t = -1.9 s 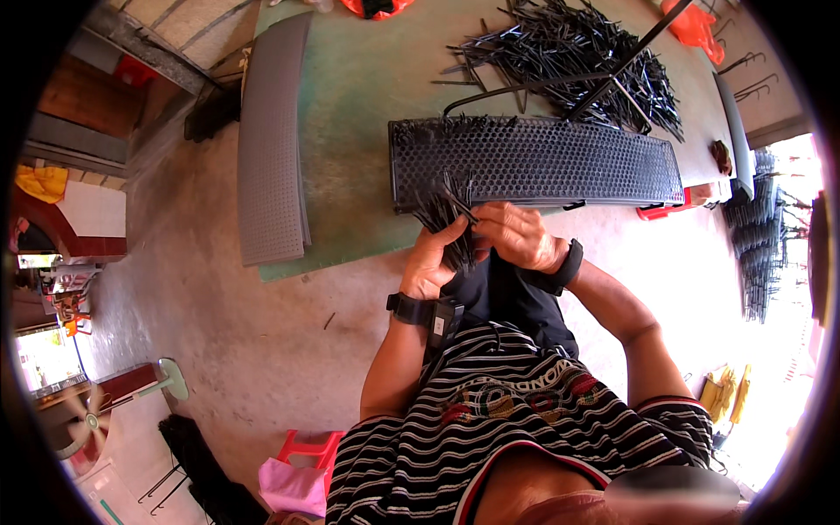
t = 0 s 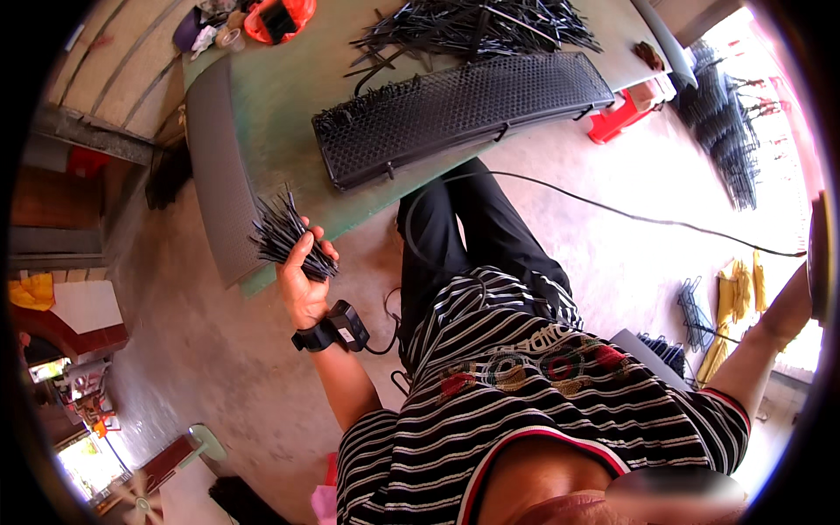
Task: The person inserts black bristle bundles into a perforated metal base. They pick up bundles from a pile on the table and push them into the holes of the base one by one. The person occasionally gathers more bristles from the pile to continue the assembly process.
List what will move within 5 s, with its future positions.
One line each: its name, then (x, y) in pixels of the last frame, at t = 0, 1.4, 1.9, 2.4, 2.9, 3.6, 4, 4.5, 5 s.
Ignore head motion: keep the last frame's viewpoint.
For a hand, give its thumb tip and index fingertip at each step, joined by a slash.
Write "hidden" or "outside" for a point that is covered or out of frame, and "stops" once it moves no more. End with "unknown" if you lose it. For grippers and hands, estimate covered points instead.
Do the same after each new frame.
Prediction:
bunch of black plastic sticks: (291, 239) (342, 207) (336, 204) (326, 212) (324, 213) (331, 209) (332, 211) (344, 204) (342, 209)
single black plastic stick: hidden hidden (344, 169) (339, 99) hidden hidden hidden hidden hidden
single black plastic stick: hidden hidden hidden hidden hidden hidden hidden (346, 166) (340, 96)
left hand: (308, 235)/(301, 220) (357, 204)/(357, 192) (353, 192)/(353, 186) (344, 203)/(341, 200) (340, 203)/(335, 199) (351, 200)/(349, 199) (354, 204)/(350, 205) (368, 199)/(362, 194) (363, 204)/(357, 199)

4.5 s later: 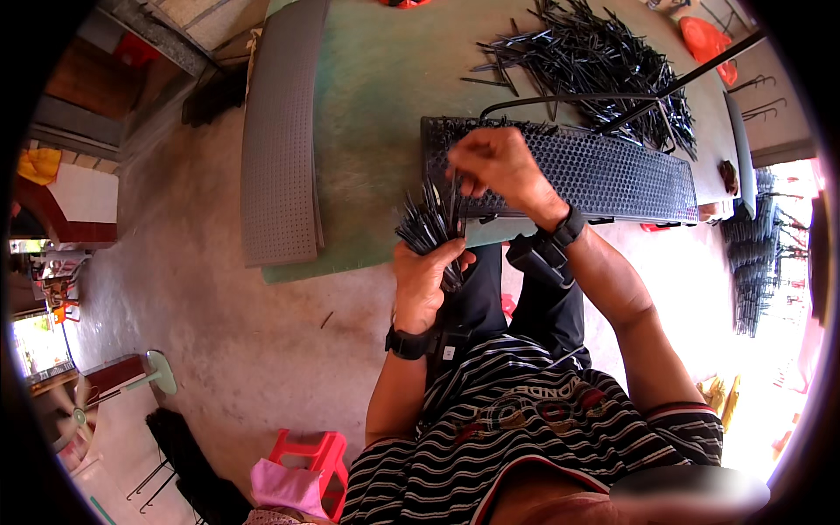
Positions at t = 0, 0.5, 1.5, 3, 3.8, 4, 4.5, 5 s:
bunch of black plastic sticks: (433, 232) (426, 234) (433, 236) (447, 241) (442, 240) (453, 232) (444, 236) (445, 235)
single black plastic stick: (454, 194) (478, 114) hidden hidden hidden hidden hidden hidden
single black plastic stick: hidden hidden (496, 112) (509, 128) hidden hidden hidden hidden
single black plastic stick: hidden hidden hidden hidden hidden (486, 218) (530, 119) hidden
left hand: (463, 239)/(456, 229) (452, 239)/(445, 229) (461, 244)/(456, 232) (471, 248)/(471, 234) (472, 244)/(466, 236) (482, 243)/(477, 233) (474, 245)/(469, 228) (474, 245)/(470, 228)
right hand: (454, 154)/(453, 160) (470, 124)/(476, 110) (493, 119)/(496, 107) (502, 134)/(501, 125) (481, 165)/(484, 160) (488, 188)/(480, 193) (527, 119)/(533, 117) (501, 126)/(505, 120)

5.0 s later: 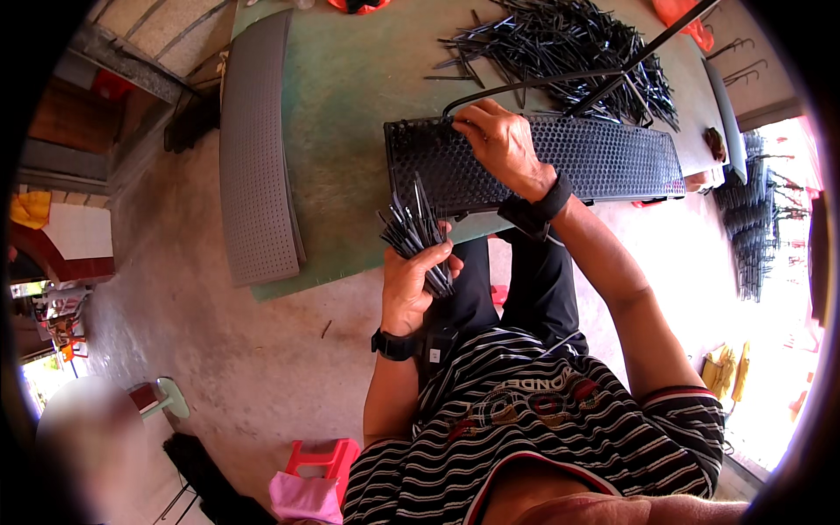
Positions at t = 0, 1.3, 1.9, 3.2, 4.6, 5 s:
bunch of black plastic sticks: (419, 238) (420, 239) (426, 237) (423, 245) (421, 246) (402, 241)
left hand: (448, 244)/(443, 228) (444, 241)/(440, 224) (457, 239)/(448, 225) (446, 244)/(445, 232) (443, 245)/(445, 233) (410, 226)/(417, 215)
right hand: (462, 122)/(466, 115) (478, 119)/(479, 111) (467, 133)/(473, 128) (476, 121)/(483, 111) (460, 173)/(456, 170) (447, 282)/(435, 253)

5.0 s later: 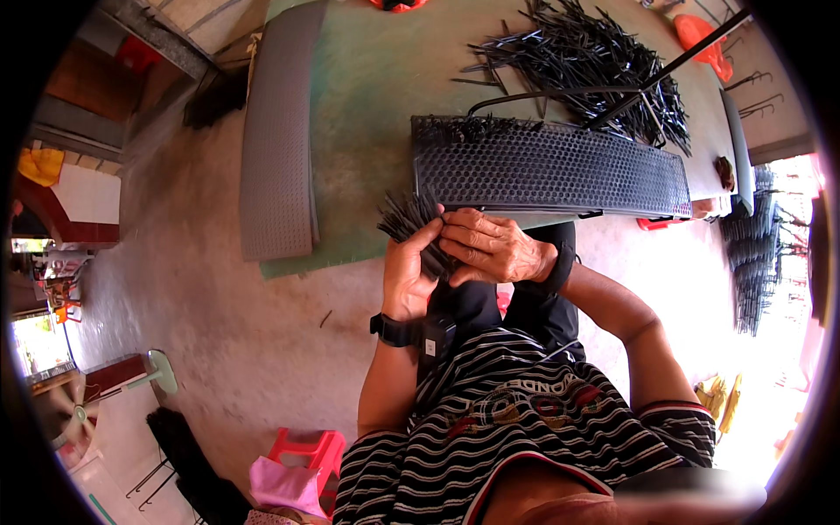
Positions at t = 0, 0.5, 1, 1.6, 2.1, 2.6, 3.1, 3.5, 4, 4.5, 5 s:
bunch of black plastic sticks: (417, 230) (412, 234) (406, 236) (415, 232) (417, 238) (416, 239) (428, 236) (423, 237) (424, 236) (436, 235) (432, 235)
single black plastic stick: (461, 192) (454, 196) (456, 126) hidden hidden hidden hidden hidden hidden hidden hidden
single black plastic stick: hidden hidden hidden (443, 213) (446, 128) hidden hidden hidden hidden hidden hidden
single black plastic stick: hidden hidden hidden hidden hidden hidden (441, 164) (437, 125) hidden hidden hidden
left hand: (427, 215)/(434, 207) (438, 229)/(435, 218) (429, 232)/(426, 221) (440, 227)/(435, 212) (436, 236)/(441, 221) (438, 239)/(441, 225) (453, 241)/(453, 223) (445, 239)/(447, 224) (450, 234)/(446, 217) (460, 242)/(460, 223) (455, 243)/(454, 223)
right hand: (458, 272)/(450, 241) (463, 166)/(463, 163) (461, 130)/(463, 121) (443, 189)/(449, 188) (453, 132)/(458, 115) (436, 134)/(441, 129) (445, 133)/(444, 136) (437, 126)/(445, 118) (425, 175)/(434, 172) (459, 132)/(458, 127) (431, 147)/(430, 139)

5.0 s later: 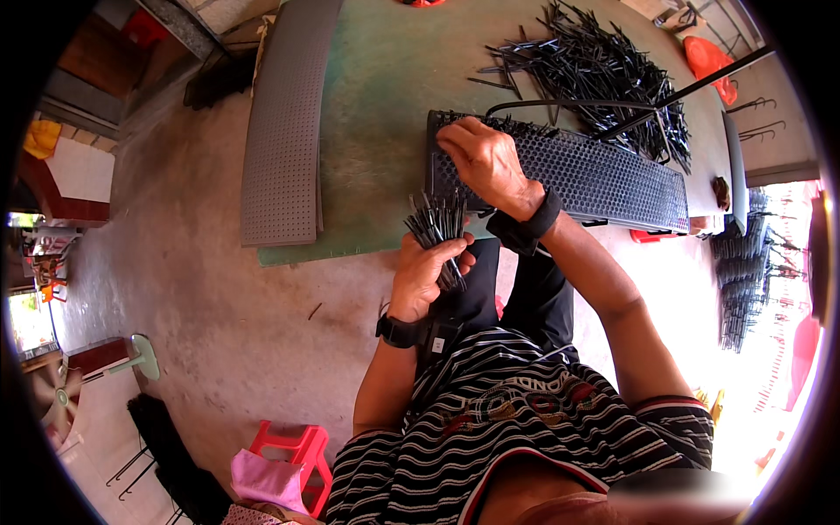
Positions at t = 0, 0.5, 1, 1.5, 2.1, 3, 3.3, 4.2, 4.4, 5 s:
left hand: (464, 242)/(463, 222) (474, 242)/(472, 222) (469, 243)/(469, 224) (478, 242)/(474, 226) (480, 245)/(478, 229) (466, 228)/(464, 214) (462, 224)/(455, 212) (457, 226)/(451, 214) (462, 224)/(455, 210) (461, 227)/(457, 208)
right hand: (448, 143)/(448, 135) (464, 149)/(461, 157) (463, 127)/(462, 121) (439, 195)/(441, 185) (479, 126)/(483, 121) (468, 194)/(477, 202) (475, 188)/(470, 195) (471, 135)/(474, 128) (470, 171)/(471, 165) (491, 123)/(497, 116)

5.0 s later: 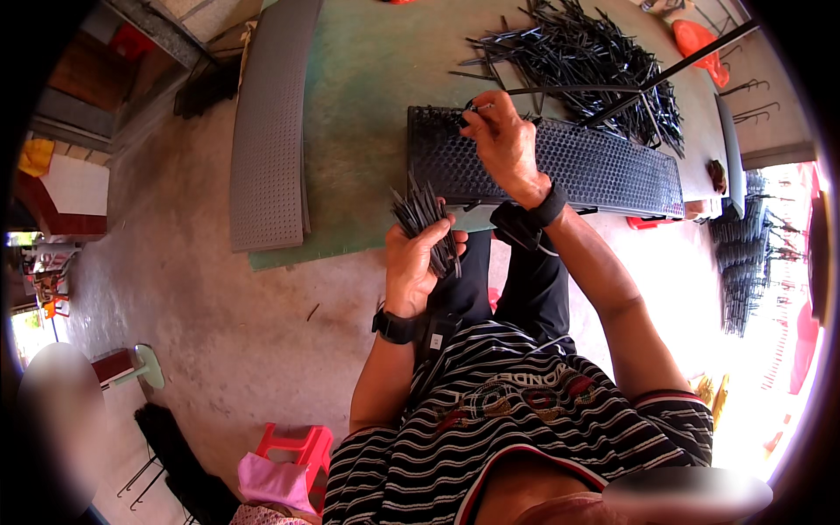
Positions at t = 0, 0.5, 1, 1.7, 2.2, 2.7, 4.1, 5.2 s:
single black plastic stick: hidden hidden hidden (464, 230) (478, 114) hidden hidden hidden
left hand: (446, 221)/(442, 203) (459, 223)/(453, 211) (465, 228)/(458, 214) (451, 219)/(446, 207) (448, 223)/(447, 212) (446, 223)/(441, 208) (457, 231)/(457, 218) (449, 222)/(451, 218)
right hand: (470, 116)/(476, 107) (430, 215)/(445, 205) (442, 218)/(451, 217) (457, 197)/(453, 184) (478, 120)/(489, 105) (458, 135)/(464, 133) (471, 140)/(463, 146) (484, 249)/(471, 243)

